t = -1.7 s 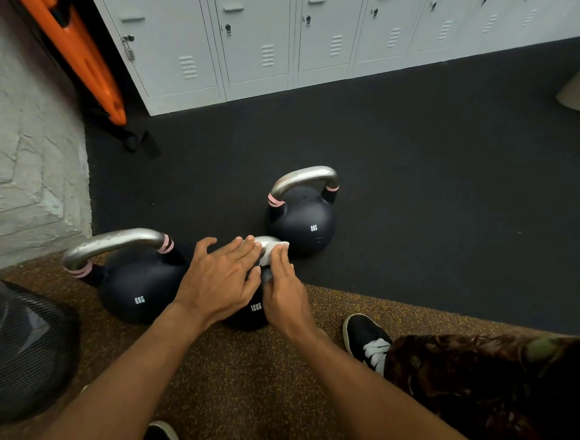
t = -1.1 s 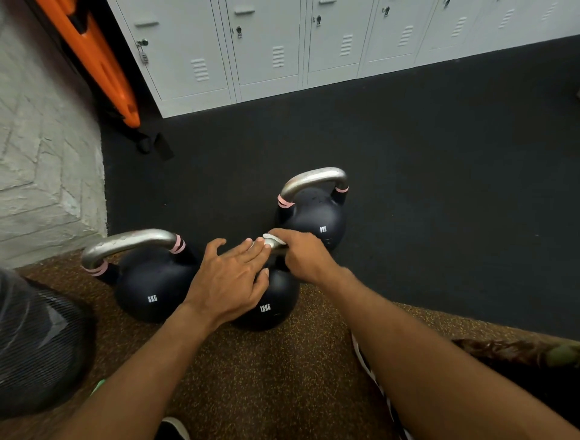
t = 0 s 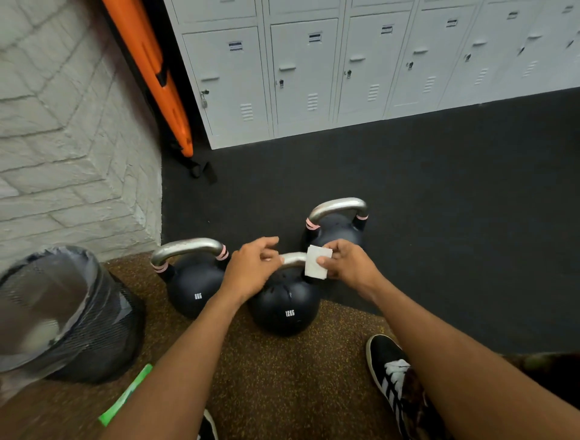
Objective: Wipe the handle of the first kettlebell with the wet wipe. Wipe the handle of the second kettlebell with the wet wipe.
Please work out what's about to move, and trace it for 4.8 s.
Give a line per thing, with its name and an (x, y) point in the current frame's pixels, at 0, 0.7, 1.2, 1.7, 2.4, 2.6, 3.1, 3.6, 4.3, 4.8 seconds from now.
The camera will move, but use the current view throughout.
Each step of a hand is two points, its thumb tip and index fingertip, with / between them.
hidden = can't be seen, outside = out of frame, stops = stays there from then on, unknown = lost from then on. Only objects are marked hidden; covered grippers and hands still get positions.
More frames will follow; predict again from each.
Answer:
white wet wipe: (317, 262) (290, 244) (283, 235) (284, 237) (290, 244) (297, 238) (307, 227) (310, 214) (297, 196) (316, 211)
left hand: (282, 260)/(277, 240) (296, 258)/(294, 243) (284, 245)/(284, 228) (276, 249)/(276, 240) (285, 239)/(281, 235) (282, 235)/(281, 232) (295, 225)/(287, 213) (300, 207)/(298, 190) (297, 201)/(301, 215) (306, 217)/(316, 210)
right hand: (318, 262)/(321, 255) (295, 247)/(286, 241) (288, 244)/(278, 235) (294, 250)/(279, 238) (301, 232)/(299, 230) (309, 230)/(308, 225) (319, 220)/(320, 216) (316, 214)/(315, 209) (325, 204)/(323, 195) (355, 208)/(351, 184)

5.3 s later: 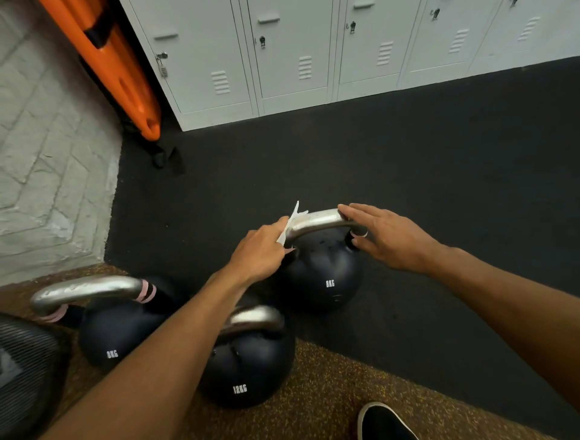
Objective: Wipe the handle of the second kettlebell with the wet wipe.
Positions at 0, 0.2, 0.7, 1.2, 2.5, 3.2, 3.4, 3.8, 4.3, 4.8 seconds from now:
white wet wipe: (290, 224) (294, 220) (293, 227) (297, 228) (297, 230) (316, 210) (310, 217) (311, 219) (316, 219) (303, 224)
left hand: (283, 246)/(299, 221) (279, 247)/(308, 224) (311, 273)/(289, 229) (294, 233)/(294, 216) (295, 234)/(292, 212) (324, 238)/(305, 199) (326, 251)/(307, 209) (322, 250)/(306, 206) (318, 235)/(311, 221) (305, 205)/(315, 224)
right hand: (353, 236)/(339, 201) (355, 236)/(339, 202) (359, 235)/(341, 202) (360, 237)/(341, 203) (357, 237)/(339, 201) (360, 240)/(341, 200) (360, 241)/(341, 200) (359, 241)/(342, 199) (359, 236)/(355, 185) (371, 233)/(377, 185)

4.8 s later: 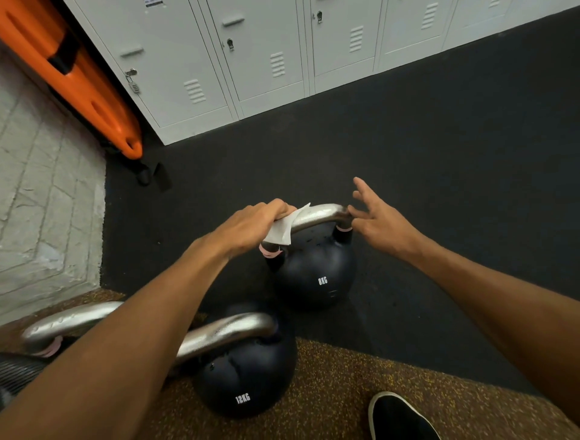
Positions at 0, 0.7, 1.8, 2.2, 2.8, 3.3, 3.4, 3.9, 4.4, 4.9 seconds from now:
white wet wipe: (284, 226) (303, 216) (319, 208) (323, 207) (325, 204) (327, 204) (329, 204) (324, 204) (308, 216) (319, 218)
left hand: (282, 206)/(297, 224) (307, 258)/(295, 212) (326, 252)/(312, 203) (325, 255)/(321, 206) (339, 239)/(314, 193) (340, 219)/(314, 207) (343, 204)/(317, 218) (319, 210)/(316, 183) (278, 239)/(279, 227) (286, 252)/(279, 211)
right hand: (355, 225)/(356, 176) (357, 229)/(356, 186) (357, 229)/(356, 187) (357, 228)/(357, 188) (359, 228)/(358, 187) (358, 227)/(353, 191) (359, 228)/(355, 191) (360, 226)/(353, 189) (320, 239)/(308, 218) (334, 201)/(306, 204)

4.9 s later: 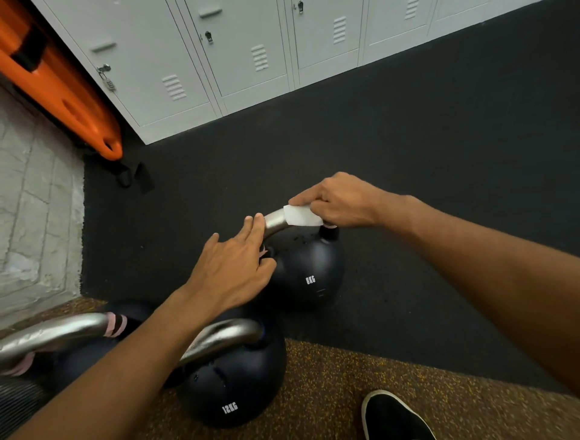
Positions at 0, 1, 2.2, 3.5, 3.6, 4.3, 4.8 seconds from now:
white wet wipe: (302, 216) (315, 212) (314, 206) (327, 214) (325, 216) (335, 214) (330, 216)
left hand: (269, 253)/(260, 211) (274, 256)/(261, 207) (286, 249)/(280, 205) (305, 232)/(289, 205) (307, 222)/(302, 193) (297, 209)/(305, 194) (295, 208)/(304, 192)
right hand: (316, 198)/(288, 202) (336, 207)/(306, 194) (305, 252)/(308, 207) (336, 229)/(323, 211) (344, 232)/(328, 213) (347, 211)/(321, 203) (348, 218)/(325, 199)

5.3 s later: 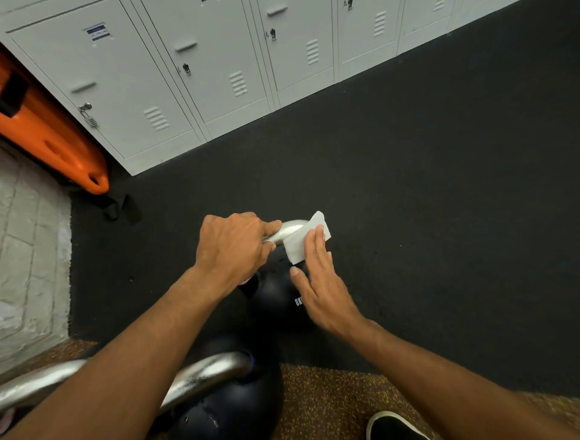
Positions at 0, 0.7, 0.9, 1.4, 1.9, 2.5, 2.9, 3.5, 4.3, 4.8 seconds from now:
white wet wipe: (305, 237) (310, 236) (309, 237) (308, 234) (310, 233) (307, 225) (298, 231) (307, 221) (302, 206) (181, 264)
left hand: (276, 232)/(282, 214) (275, 233)/(281, 220) (275, 234)/(278, 223) (276, 233)/(280, 222) (275, 233)/(278, 221) (274, 233)/(278, 222) (276, 234)/(283, 216) (275, 237)/(275, 208) (286, 213)/(284, 188) (155, 277)/(156, 250)
right hand: (294, 266)/(315, 228) (314, 253)/(315, 221) (298, 266)/(317, 227) (289, 270)/(314, 227) (290, 268)/(314, 227) (290, 274)/(302, 230) (299, 241)/(301, 219) (308, 222)/(297, 221) (316, 193)/(292, 195) (205, 287)/(199, 256)

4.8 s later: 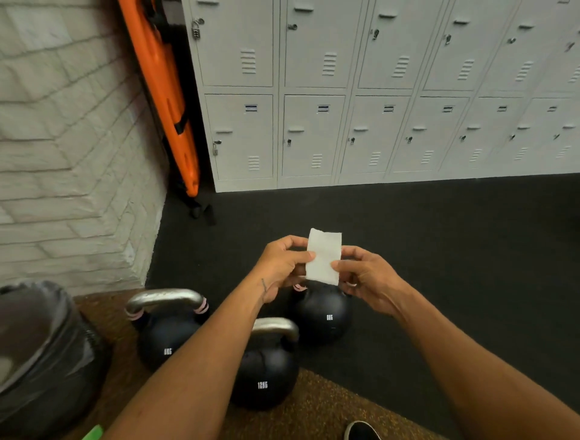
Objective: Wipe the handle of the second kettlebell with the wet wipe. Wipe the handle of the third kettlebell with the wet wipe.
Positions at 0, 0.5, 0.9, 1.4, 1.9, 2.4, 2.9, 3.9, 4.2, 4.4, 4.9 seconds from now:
white wet wipe: (324, 256) (270, 266) (221, 272) (211, 285) (190, 285) (178, 285) (206, 284) (196, 297) (192, 296) (187, 297) (187, 296)
left hand: (313, 256)/(314, 247) (256, 263)/(264, 256) (202, 268)/(216, 258) (195, 289)/(206, 281) (178, 281)/(175, 272) (167, 283)/(177, 274) (148, 300)/(159, 281) (144, 303)/(165, 281) stops
right hand: (332, 268)/(329, 256) (282, 264)/(275, 258) (232, 264)/(228, 258) (208, 253)/(190, 278) (181, 286)/(190, 261) (175, 282)/(180, 276) (209, 283)/(208, 276) (204, 296)/(189, 290) (200, 294)/(186, 288) (192, 306)/(185, 298) (185, 317)/(181, 303)

